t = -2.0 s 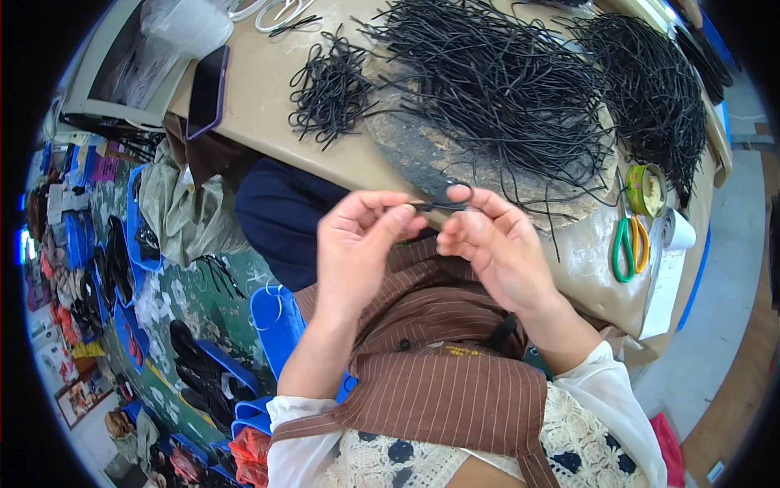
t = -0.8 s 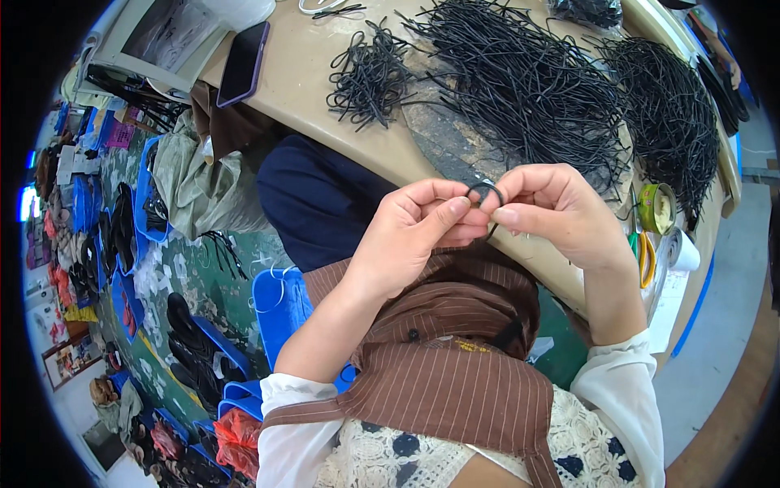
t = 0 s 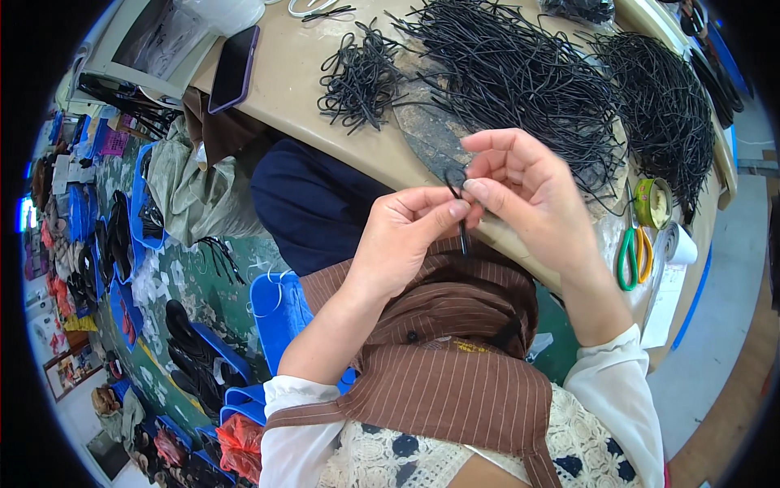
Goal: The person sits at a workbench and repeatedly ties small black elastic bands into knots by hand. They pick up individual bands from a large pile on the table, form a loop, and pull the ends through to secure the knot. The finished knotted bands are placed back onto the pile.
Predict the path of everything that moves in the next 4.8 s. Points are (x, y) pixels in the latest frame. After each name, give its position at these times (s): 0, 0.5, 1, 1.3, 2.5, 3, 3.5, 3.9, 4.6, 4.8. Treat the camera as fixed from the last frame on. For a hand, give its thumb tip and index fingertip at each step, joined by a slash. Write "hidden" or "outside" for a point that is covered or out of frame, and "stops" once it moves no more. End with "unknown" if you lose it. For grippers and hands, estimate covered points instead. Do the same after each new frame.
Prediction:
black elastic band: (459, 199) (468, 239) (465, 228) (504, 268) (471, 222) (475, 222) (476, 222) (463, 218) (489, 227) (491, 218)
left hand: (460, 206)/(470, 199) (457, 230)/(464, 230) (466, 238)/(459, 189) (493, 292)/(457, 171) (451, 222)/(463, 222) (453, 218)/(473, 217) (443, 203)/(453, 204) (426, 196)/(438, 199) (481, 224)/(494, 221) (483, 219)/(493, 217)
right hand: (472, 198)/(468, 147) (507, 240)/(500, 224) (525, 216)/(527, 204) (482, 232)/(481, 223) (470, 239)/(491, 237) (471, 242)/(492, 216) (482, 237)/(486, 229) (485, 230)/(473, 225) (526, 197)/(504, 191) (509, 213)/(499, 200)

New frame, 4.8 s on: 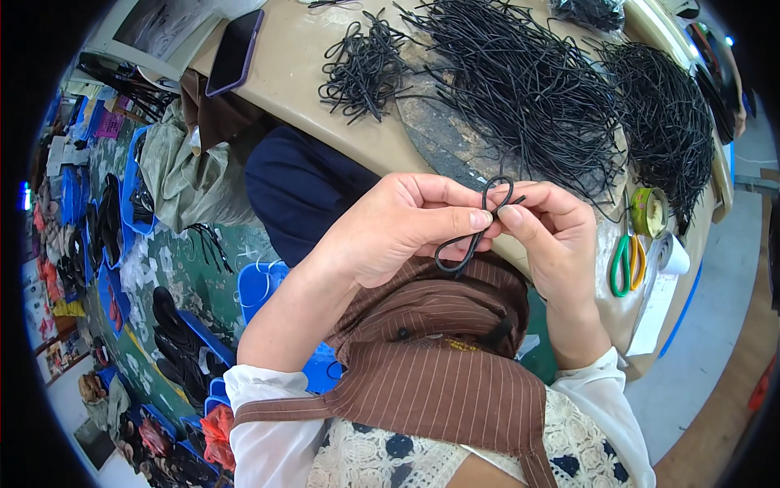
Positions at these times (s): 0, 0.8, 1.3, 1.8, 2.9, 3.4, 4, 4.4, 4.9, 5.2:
black elastic band: (491, 216) (492, 238) (491, 249) hidden hidden hidden hidden hidden hidden hidden
black elastic band: hidden hidden hidden hidden (502, 146) (485, 146) (473, 242) (484, 193) (512, 266) (483, 217)
left hand: (483, 217)/(493, 216) (487, 237)/(493, 235) (486, 248)/(488, 250) (384, 112)/(381, 79) (472, 161)/(484, 157) (483, 157)/(492, 155) (452, 212)/(467, 214) (472, 188)/(488, 185) (488, 283)/(476, 177) (476, 241)/(466, 164)
right hand: (510, 213)/(500, 199) (525, 223)/(512, 221) (514, 236)/(505, 231) (553, 206)/(552, 179) (534, 160)/(512, 159) (505, 129)/(496, 121) (533, 221)/(528, 206) (501, 189)/(507, 179) (528, 218)/(526, 202) (516, 257)/(511, 244)

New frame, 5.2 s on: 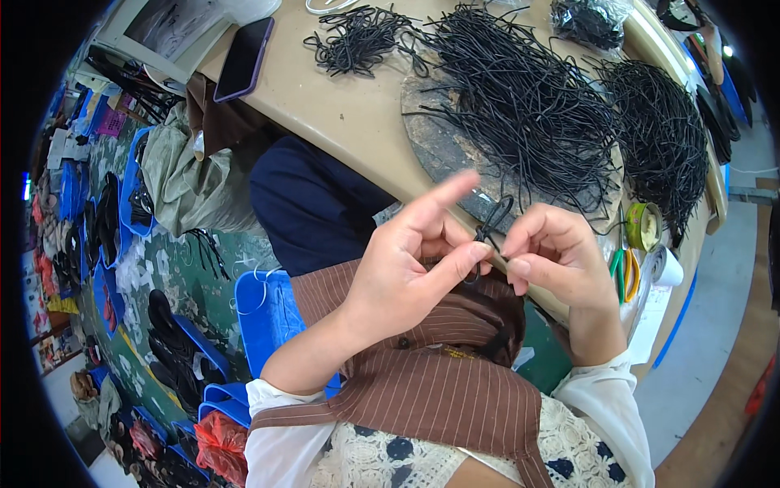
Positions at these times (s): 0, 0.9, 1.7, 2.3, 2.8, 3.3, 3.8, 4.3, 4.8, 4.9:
black elastic band: (485, 232) (475, 225) (482, 224) (478, 225) (492, 260) (500, 216) (495, 229) (452, 195) (367, 79) (367, 79)
left hand: (479, 255)/(470, 181) (462, 219)/(474, 223) (461, 206)/(472, 201) (444, 200)/(453, 202) (489, 258)/(494, 258) (488, 215)/(497, 216) (491, 225)/(495, 228) (433, 170)/(436, 172) (498, 125)/(510, 93) (529, 117)/(549, 82)
right hand: (516, 270)/(511, 257) (480, 245)/(493, 246) (488, 237)/(503, 225) (497, 239)/(487, 233) (511, 240)/(504, 232) (525, 209)/(514, 204) (516, 222)/(506, 216) (517, 208)/(508, 191) (568, 111)/(565, 114) (583, 122)/(578, 127)

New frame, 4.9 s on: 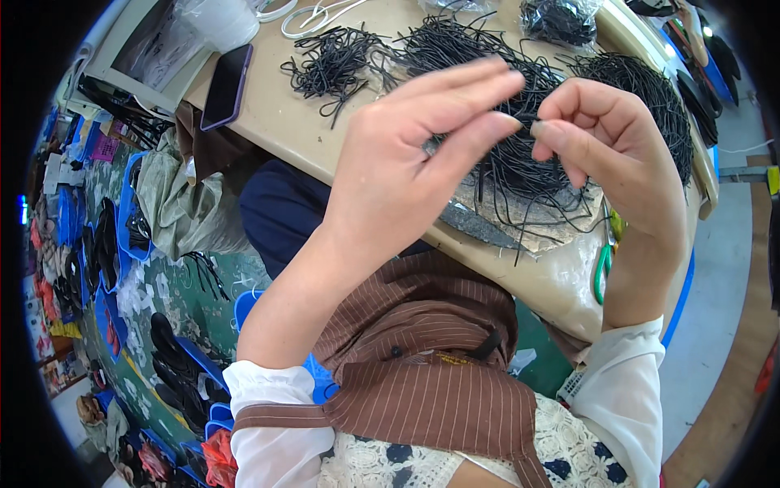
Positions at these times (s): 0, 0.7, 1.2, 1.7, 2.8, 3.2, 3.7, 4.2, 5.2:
black elastic band: (529, 127) (464, 156) (461, 160) (456, 235) (457, 248) (454, 240) (448, 243) (457, 239) (456, 228)
left hand: (487, 127)/(505, 89) (450, 176)/(465, 175) (457, 172)/(468, 171) (439, 226)/(456, 224) (449, 272)/(409, 171) (444, 249)/(448, 230) (436, 235)/(446, 240) (438, 235)/(451, 240) (430, 212)/(440, 213)
right hand: (542, 125)/(540, 130) (486, 173)/(479, 158) (475, 147)/(471, 112) (506, 230)/(502, 219) (480, 258)/(480, 248) (470, 281)/(460, 261) (455, 263)/(469, 262) (467, 259)/(482, 256) (466, 243)/(476, 231)

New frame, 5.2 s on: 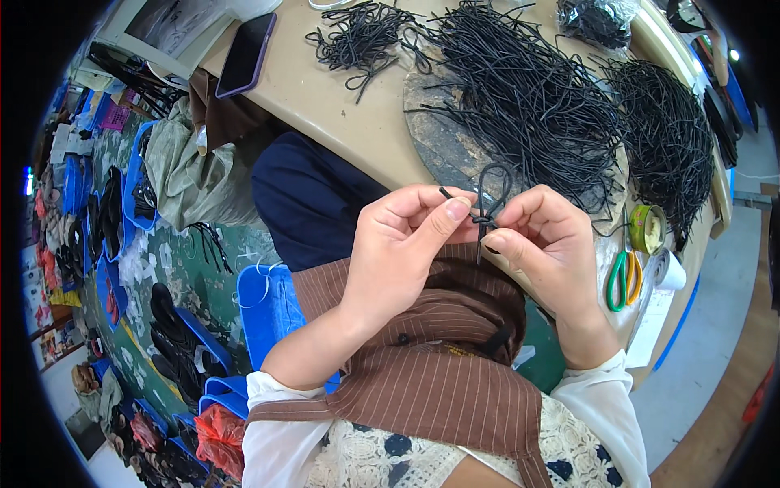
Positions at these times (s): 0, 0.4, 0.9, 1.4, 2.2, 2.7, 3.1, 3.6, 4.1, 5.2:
black elastic band: (484, 220) (479, 219) (493, 268) (504, 216) (501, 227) (494, 225) (488, 233) (477, 236) hidden hidden
black elastic band: hidden hidden hidden hidden hidden hidden hidden hidden (541, 80) (471, 216)
left hand: (459, 200)/(468, 202) (447, 195)/(453, 197) (492, 253)/(495, 260) (492, 215)/(498, 219) (488, 222)/(492, 227) (486, 213)/(494, 210) (481, 234)/(481, 236) (455, 218)/(456, 217) (464, 141)/(467, 116) (448, 227)/(451, 217)
right hand: (492, 236)/(503, 225) (495, 234)/(486, 226) (509, 245)/(505, 240) (529, 208)/(517, 200) (527, 224)/(507, 206) (522, 218)/(512, 207) (501, 228)/(491, 220) (506, 223)/(495, 213) (552, 81)/(556, 70) (502, 229)/(490, 240)

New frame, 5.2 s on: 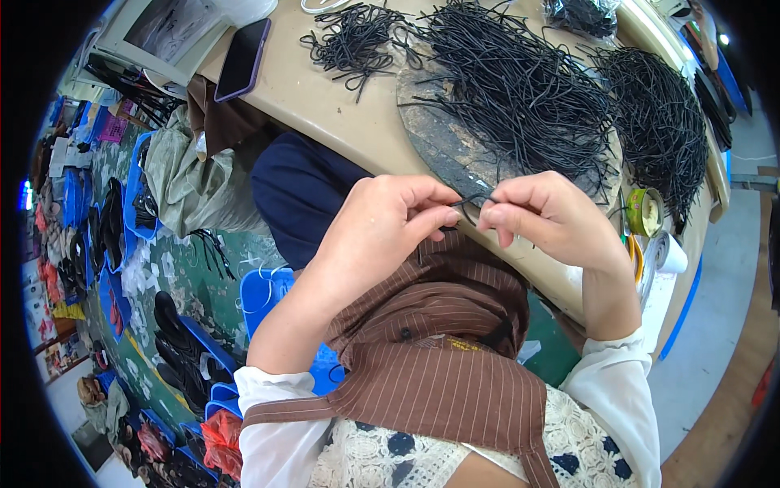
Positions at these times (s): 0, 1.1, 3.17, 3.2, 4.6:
black elastic band: (468, 203) (468, 184) (494, 265) (488, 260) (457, 228)
left hand: (446, 215)/(449, 206) (466, 194)/(480, 199) (478, 283)/(446, 159) (473, 277)/(438, 158) (442, 221)/(458, 223)
right hand: (499, 211)/(488, 224) (479, 164)/(479, 162) (484, 235)/(484, 226) (487, 242)/(486, 233) (460, 243)/(481, 229)

